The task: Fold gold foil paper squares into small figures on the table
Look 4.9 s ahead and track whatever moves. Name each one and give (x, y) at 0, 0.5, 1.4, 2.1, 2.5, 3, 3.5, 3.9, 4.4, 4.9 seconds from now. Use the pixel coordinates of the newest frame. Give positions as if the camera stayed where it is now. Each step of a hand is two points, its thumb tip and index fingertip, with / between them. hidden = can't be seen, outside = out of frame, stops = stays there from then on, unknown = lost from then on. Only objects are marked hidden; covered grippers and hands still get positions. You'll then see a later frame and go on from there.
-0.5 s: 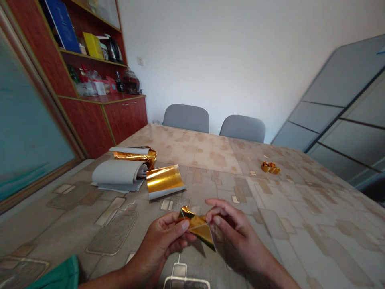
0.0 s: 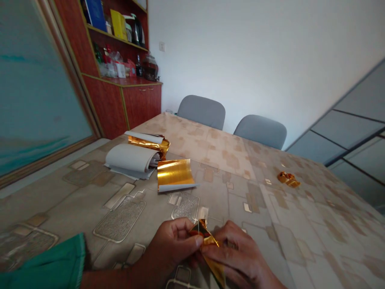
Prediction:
small folded gold foil paper: (208, 242) (207, 242) (210, 250) (204, 246) (206, 240) (206, 242) stops
left hand: (205, 237)/(198, 243) (209, 239)/(197, 244) (208, 265)/(216, 266) (208, 257)/(210, 265) (208, 241)/(207, 250) (206, 245)/(205, 257) (205, 244)/(204, 256) (207, 247)/(206, 259) (207, 249)/(203, 257) (206, 247)/(204, 252)
right hand: (208, 267)/(197, 254) (208, 275)/(197, 265) (205, 259)/(213, 273) (207, 252)/(210, 266) (214, 252)/(214, 243) (209, 254)/(212, 245) (211, 252)/(213, 246) (209, 251)/(210, 250) (205, 251)/(213, 260) (211, 245)/(216, 263)

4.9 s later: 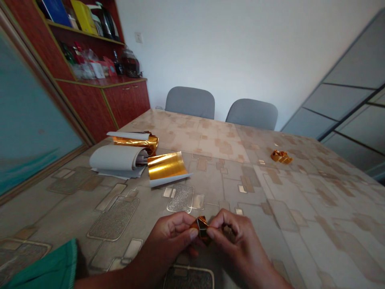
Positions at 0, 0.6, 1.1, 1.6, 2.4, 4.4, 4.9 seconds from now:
small folded gold foil paper: (202, 227) (201, 229) (208, 218) (207, 221) (202, 218) (209, 248) (207, 246)
left hand: (202, 230)/(202, 235) (202, 229)/(201, 236) (202, 218)/(198, 222) (206, 223)/(198, 227) (199, 215)/(193, 222) unknown
right hand: (207, 228)/(213, 242) (208, 231)/(212, 244) (207, 221)/(214, 229) (204, 223)/(210, 234) (199, 231)/(204, 236) (214, 231)/(216, 254) (219, 234)/(206, 247)

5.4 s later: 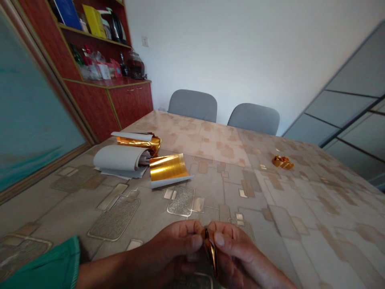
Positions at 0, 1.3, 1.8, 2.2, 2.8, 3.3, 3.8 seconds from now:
small folded gold foil paper: (210, 248) (203, 237) (202, 236) (203, 242) (201, 238) (202, 243) (201, 237)
right hand: (214, 235)/(215, 255) (210, 226)/(210, 270) (209, 226)/(187, 250) (208, 227)/(187, 243) (208, 228)/(195, 260) (208, 229)/(190, 244) (211, 227)/(201, 253)

